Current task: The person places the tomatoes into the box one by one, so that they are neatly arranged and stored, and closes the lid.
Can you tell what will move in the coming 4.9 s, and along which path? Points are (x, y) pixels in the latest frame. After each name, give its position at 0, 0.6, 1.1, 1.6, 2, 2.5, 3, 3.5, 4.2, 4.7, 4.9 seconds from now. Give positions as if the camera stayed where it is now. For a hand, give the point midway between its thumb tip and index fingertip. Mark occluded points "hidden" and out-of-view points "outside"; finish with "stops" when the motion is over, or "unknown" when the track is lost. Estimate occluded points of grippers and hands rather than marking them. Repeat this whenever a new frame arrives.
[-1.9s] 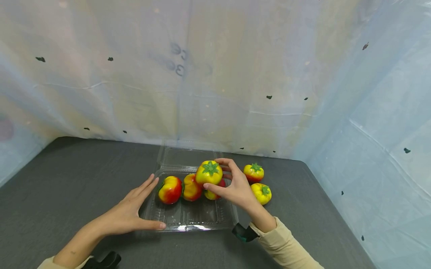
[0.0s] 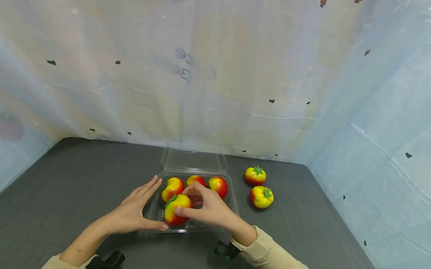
right hand: (177, 203) (174, 202) (167, 206) (165, 205) (168, 206) (170, 206) (191, 196) (206, 195) (226, 191) (240, 187) (247, 185)

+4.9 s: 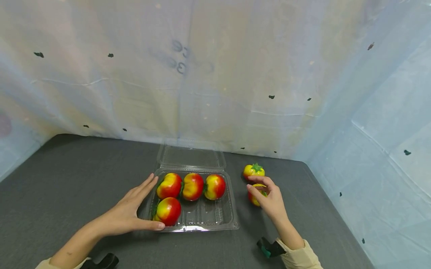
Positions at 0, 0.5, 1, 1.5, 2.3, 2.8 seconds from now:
red and yellow tomato: (258, 195) (259, 195) (260, 195) (257, 192) (246, 193) (249, 184)
right hand: (245, 183) (254, 181) (260, 186) (257, 190) (248, 190) (251, 183)

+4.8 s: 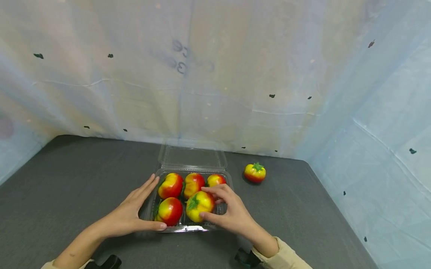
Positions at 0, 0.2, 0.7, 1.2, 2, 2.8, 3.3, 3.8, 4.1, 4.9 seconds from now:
right hand: (198, 203) (195, 205) (190, 210) (186, 209) (200, 201) (215, 195) (226, 188) (231, 185) (234, 184) (243, 179)

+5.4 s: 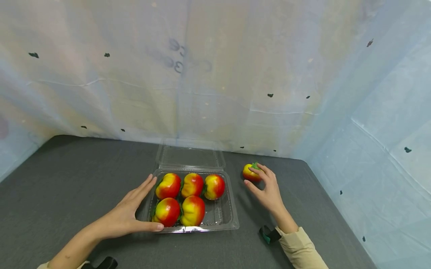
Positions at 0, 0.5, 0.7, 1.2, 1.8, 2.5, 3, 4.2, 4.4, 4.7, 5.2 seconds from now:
red and yellow tomato: (253, 173) (253, 173) (253, 172) (253, 172) (249, 173) (244, 176) (245, 176) (226, 197) (224, 200) (223, 201) (219, 207)
right hand: (245, 176) (247, 175) (247, 174) (247, 171) (243, 173) (238, 176) (239, 178) (220, 199) (220, 200) (218, 202) (212, 208)

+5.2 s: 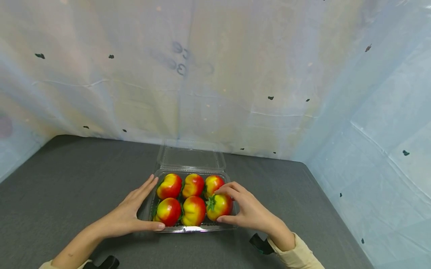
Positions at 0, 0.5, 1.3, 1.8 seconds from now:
right hand: (212, 208) (210, 209) (220, 195) (226, 170)

